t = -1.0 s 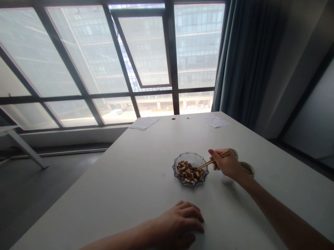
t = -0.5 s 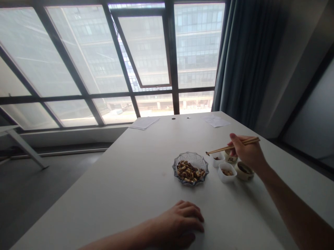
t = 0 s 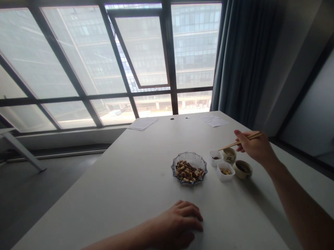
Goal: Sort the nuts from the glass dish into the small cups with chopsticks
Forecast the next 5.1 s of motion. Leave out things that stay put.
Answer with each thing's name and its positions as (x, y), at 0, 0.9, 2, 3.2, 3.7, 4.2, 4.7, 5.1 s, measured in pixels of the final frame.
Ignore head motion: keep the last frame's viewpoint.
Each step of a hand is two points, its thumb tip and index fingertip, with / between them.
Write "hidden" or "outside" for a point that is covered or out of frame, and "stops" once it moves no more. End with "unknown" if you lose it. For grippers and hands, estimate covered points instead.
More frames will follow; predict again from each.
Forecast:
pair of wooden chopsticks: (240, 142) (214, 161) (242, 148) (209, 163) (215, 156) (251, 139) (235, 141) (207, 159)
small pale nut: hidden hidden hidden hidden (195, 164) (229, 147) hidden hidden
right hand: (232, 131)/(236, 141) (207, 147)/(212, 160) (231, 136)/(237, 147) (202, 157)/(208, 166) (209, 147)/(212, 155) (243, 129)/(245, 138) (229, 132)/(229, 140) (201, 154)/(204, 163)

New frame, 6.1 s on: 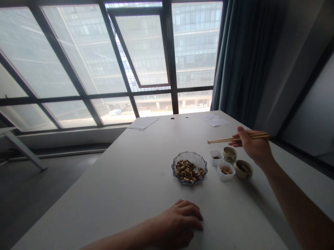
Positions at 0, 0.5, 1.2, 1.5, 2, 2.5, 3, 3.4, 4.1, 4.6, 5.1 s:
pair of wooden chopsticks: (239, 139) (238, 141) (208, 159) (208, 159) (238, 141) (234, 143) (210, 157) (209, 158) (240, 140) (242, 142) (236, 143)
small dark nut: hidden hidden hidden hidden hidden hidden hidden hidden (213, 145) (219, 151) hidden
right hand: (235, 127)/(234, 137) (229, 132)/(233, 139) (203, 154)/(207, 163) (202, 153)/(206, 162) (230, 130)/(232, 139) (226, 133)/(228, 141) (203, 152)/(209, 161) (203, 151)/(206, 160) (231, 130)/(233, 139) (233, 132)/(236, 141) (227, 134)/(231, 143)

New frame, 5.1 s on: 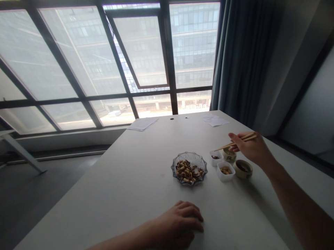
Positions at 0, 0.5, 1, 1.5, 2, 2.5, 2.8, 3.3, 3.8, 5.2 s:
pair of wooden chopsticks: (235, 143) (208, 160) (208, 159) (242, 140) (229, 150) (214, 157) (211, 162) (210, 162) (210, 162) (254, 137)
right hand: (226, 134)/(230, 143) (201, 158)/(205, 164) (202, 154)/(205, 161) (234, 130)/(235, 139) (221, 139)/(221, 151) (205, 153)/(210, 162) (202, 157)/(209, 166) (201, 159)/(207, 166) (202, 158)/(207, 166) (244, 127)/(248, 136)

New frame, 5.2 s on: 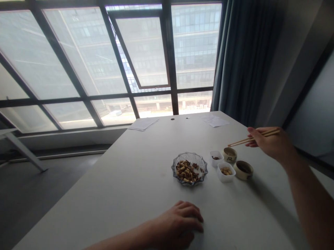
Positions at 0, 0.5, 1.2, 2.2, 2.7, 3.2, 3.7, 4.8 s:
pair of wooden chopsticks: (254, 138) (234, 143) (209, 160) (211, 160) (247, 139) (242, 138) (206, 159) (238, 143)
right hand: (244, 128)/(248, 137) (228, 134)/(228, 142) (201, 154)/(208, 162) (201, 155)/(209, 164) (237, 130)/(241, 139) (234, 129)/(237, 137) (201, 153)/(203, 161) (229, 135)/(232, 142)

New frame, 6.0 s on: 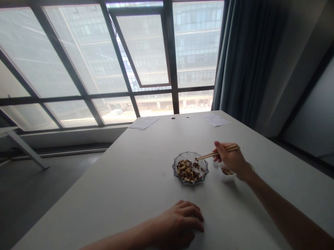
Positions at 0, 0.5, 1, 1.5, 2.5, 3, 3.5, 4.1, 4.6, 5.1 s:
pair of wooden chopsticks: (218, 153) (242, 142) (228, 147) (213, 158) (212, 156) (238, 143) (235, 143) (212, 157) (232, 144) (237, 143)
small dark nut: (197, 160) (219, 150) hidden hidden hidden hidden hidden hidden hidden hidden
small dark nut: hidden hidden hidden hidden (194, 163) (218, 151) hidden hidden hidden hidden
right hand: (213, 141)/(213, 154) (233, 130)/(236, 141) (221, 138)/(223, 146) (206, 153)/(213, 162) (207, 149)/(210, 158) (229, 135)/(234, 144) (226, 135)/(231, 144) (205, 152)/(209, 160) (227, 133)/(226, 142) (231, 131)/(233, 141)

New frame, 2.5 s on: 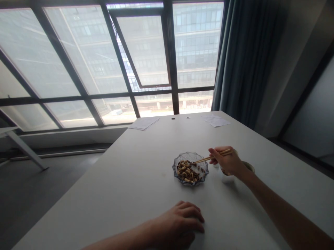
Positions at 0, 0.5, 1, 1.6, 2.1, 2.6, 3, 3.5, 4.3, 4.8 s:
pair of wooden chopsticks: (212, 157) (238, 144) (235, 144) (212, 158) (232, 144) (237, 143) (215, 154) (208, 159) (241, 142) (235, 143)
small dark nut: (194, 164) (219, 151) hidden hidden hidden hidden hidden hidden hidden hidden
small dark nut: hidden hidden hidden hidden hidden hidden hidden (193, 164) (217, 147) hidden
right hand: (207, 150)/(210, 158) (229, 135)/(234, 145) (226, 136)/(231, 144) (205, 152)/(209, 160) (227, 133)/(226, 143) (231, 131)/(233, 141) (209, 151)/(213, 158) (205, 154)/(213, 163) (235, 131)/(236, 142) (228, 134)/(230, 145)

